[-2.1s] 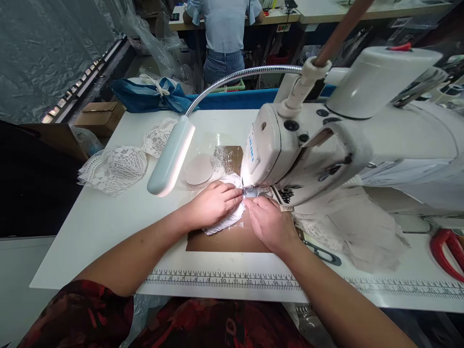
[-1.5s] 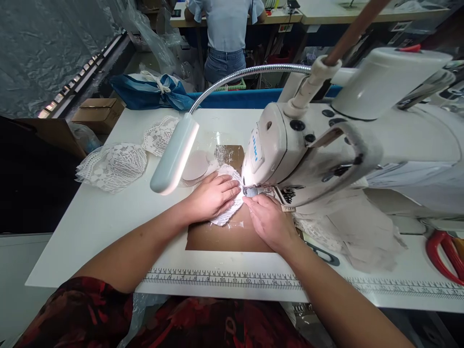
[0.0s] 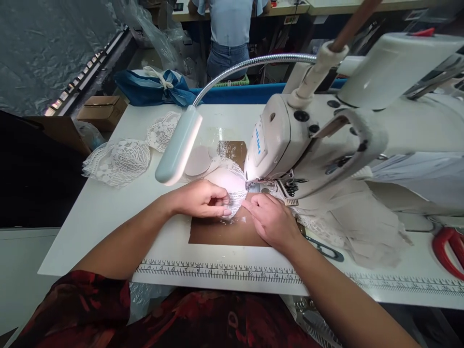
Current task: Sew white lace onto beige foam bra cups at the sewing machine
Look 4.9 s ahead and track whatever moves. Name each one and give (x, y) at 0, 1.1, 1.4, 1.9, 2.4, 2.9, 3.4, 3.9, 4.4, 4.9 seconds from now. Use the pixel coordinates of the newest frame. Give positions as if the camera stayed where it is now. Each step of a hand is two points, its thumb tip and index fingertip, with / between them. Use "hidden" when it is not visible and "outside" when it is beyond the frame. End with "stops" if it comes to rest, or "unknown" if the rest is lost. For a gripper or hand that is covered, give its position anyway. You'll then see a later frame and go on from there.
white lace bra cup with beige foam pad: (226, 187) (226, 185) (226, 184) (225, 185) (225, 185) (226, 183) (227, 184) (226, 177) (224, 172) (226, 203)
left hand: (229, 211)/(223, 209) (239, 207)/(247, 194) (235, 211)/(243, 204) (235, 215)/(242, 212) (236, 215)/(242, 211) (237, 212)/(245, 205) (241, 208)/(246, 197) (238, 200)/(246, 194) (238, 194)/(244, 186) (235, 203)/(234, 195)
right hand: (255, 208)/(242, 204) (258, 205)/(246, 194) (256, 213)/(243, 207) (254, 219)/(241, 216) (257, 218)/(244, 214) (254, 218)/(244, 215) (254, 216)/(244, 214) (259, 206)/(247, 199) (257, 203)/(246, 194) (260, 207)/(249, 202)

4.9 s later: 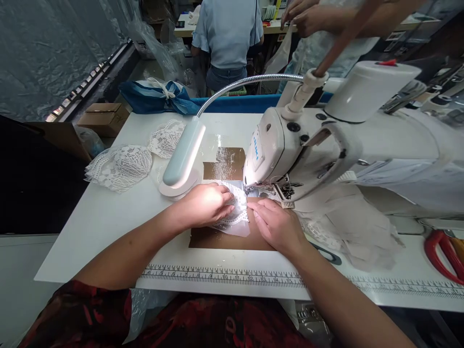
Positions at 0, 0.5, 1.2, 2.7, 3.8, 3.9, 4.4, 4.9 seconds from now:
white lace bra cup with beige foam pad: (226, 207) (226, 207) (224, 201) (220, 183) (233, 241) (232, 244) (235, 261) (233, 263)
black thread snips: (323, 253) (323, 253) (323, 253) (323, 253) (318, 248) (322, 249) (263, 231) (253, 231)
left hand: (235, 207)/(234, 199) (241, 215)/(244, 199) (238, 211)/(245, 205) (233, 194)/(236, 183) (233, 228)/(238, 199) (235, 230)/(238, 212) (246, 238)/(251, 233) (246, 243)/(240, 244)
right hand: (259, 211)/(248, 206) (250, 222)/(247, 222) (251, 222)/(247, 220) (245, 215)/(241, 202) (325, 259)/(316, 246) (324, 260)/(311, 241) (256, 237)/(247, 221) (247, 235)/(240, 230)

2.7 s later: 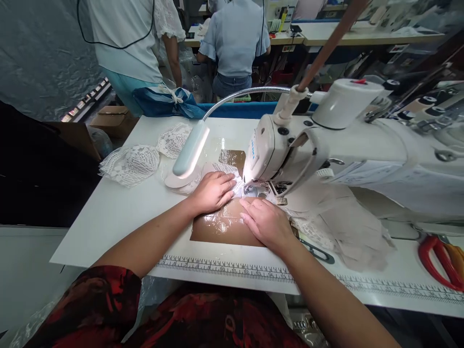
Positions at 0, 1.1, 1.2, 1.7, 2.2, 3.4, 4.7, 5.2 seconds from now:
white lace bra cup with beige foam pad: (221, 182) (231, 236) (230, 238) (232, 253) (230, 254) (232, 256) (233, 258) (261, 252)
white lace bra cup with beige foam pad: (183, 179) (183, 179) (183, 179) (183, 179) (183, 179) (183, 179) (187, 195) (207, 211)
black thread snips: (315, 251) (312, 246) (315, 246) (259, 226) (249, 226) (263, 234) (263, 225) (269, 231)
left hand: (233, 193)/(237, 183) (231, 224)/(237, 197) (233, 225)/(237, 210) (242, 231)/(248, 228) (242, 235)/(237, 238) (230, 231)/(225, 230) (228, 222)/(216, 226) (214, 198)/(211, 200)
right hand: (244, 212)/(240, 200) (317, 256)/(309, 244) (315, 255)/(304, 239) (252, 231)/(245, 217) (244, 229)/(238, 225) (252, 241)/(253, 238) (248, 229)/(249, 211) (263, 236)/(258, 237)

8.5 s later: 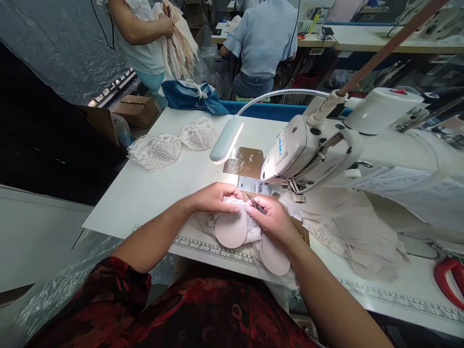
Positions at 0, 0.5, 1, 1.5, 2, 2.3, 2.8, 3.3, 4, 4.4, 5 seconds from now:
white lace bra cup with beige foam pad: (274, 256) (275, 255) (274, 255) (273, 256) (273, 250) (266, 240) (191, 130) (198, 134) stops
white lace bra cup with beige foam pad: (231, 227) (232, 226) (231, 229) (230, 232) (231, 235) (207, 245) (147, 139) (155, 149) stops
black thread snips: (257, 205) (257, 202) (251, 207) (250, 206) (287, 236) (290, 228) (198, 136) (235, 180) (290, 244) (288, 242) (287, 240)
left hand: (242, 211)/(244, 203) (246, 209)/(246, 211) (249, 212)/(234, 214) (250, 215)/(235, 217) (236, 224)/(232, 217) (210, 230)/(213, 230) (149, 134)/(154, 122) (236, 211)/(246, 190) (325, 198)/(335, 183) (326, 207)/(341, 186) (327, 196)/(325, 186)
right hand: (246, 206)/(250, 213) (256, 203)/(247, 194) (248, 208)/(246, 208) (245, 206)/(245, 210) (281, 241)/(282, 233) (273, 230)/(272, 219) (199, 140)/(189, 132) (253, 228)/(246, 218) (289, 250)/(288, 236) (288, 249)/(287, 234) (291, 246)/(288, 236)

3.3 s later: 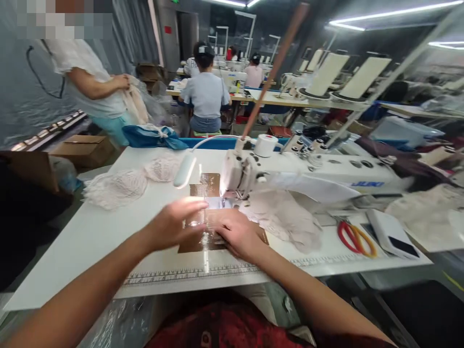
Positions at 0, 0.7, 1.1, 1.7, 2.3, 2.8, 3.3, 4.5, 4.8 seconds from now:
black thread snips: (200, 200) (251, 244) (250, 243) (249, 242) (262, 242) (271, 242) stops
white lace cup piece with beige lining: hidden hidden hidden hidden (247, 250) (233, 259) hidden (215, 265) (215, 258)
white lace bra cup with beige foam pad: hidden hidden hidden hidden (239, 264) (215, 280) (133, 228) (146, 224) (146, 224)
left hand: (202, 224)/(208, 206) (267, 202)/(270, 189) (270, 208)/(274, 191) (268, 199)/(266, 192) (253, 236)/(246, 239) (213, 234)/(215, 238) (177, 230)/(175, 209) (202, 270)/(209, 258) (204, 266)/(208, 257)
right hand: (223, 240)/(216, 233) (253, 250)/(251, 238) (253, 249)/(250, 237) (254, 246)/(251, 239) (264, 239)/(258, 234) (251, 248)/(239, 242) unknown

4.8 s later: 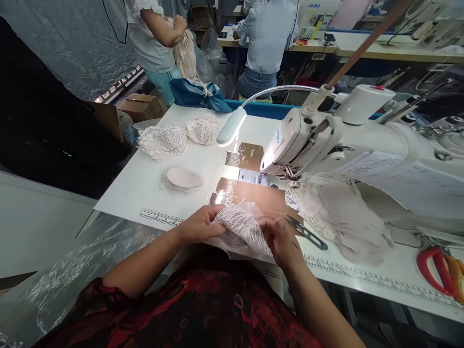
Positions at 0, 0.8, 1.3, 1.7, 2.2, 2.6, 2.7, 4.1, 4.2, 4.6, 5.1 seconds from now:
white lace cup piece with beige lining: (243, 228) (243, 213) (231, 234) (232, 238) (236, 242) (239, 237) (240, 236) (243, 190) (242, 189) (243, 185) (243, 184)
left hand: (231, 231)/(236, 224) (229, 248)/(218, 253) (234, 236)/(233, 231) (233, 225)/(236, 224) (238, 220)/(226, 234) (250, 227)/(243, 230) (253, 225)/(244, 228) (258, 190)/(259, 188) (258, 187)/(260, 185) (252, 192)/(257, 194) (260, 190)/(263, 192)
right hand: (267, 220)/(252, 232) (260, 213)/(263, 218) (240, 225)/(240, 230) (239, 223)/(240, 228) (241, 224)/(241, 226) (251, 222)/(252, 228) (251, 220)/(252, 226) (268, 199)/(257, 192) (268, 197)/(257, 190) stops

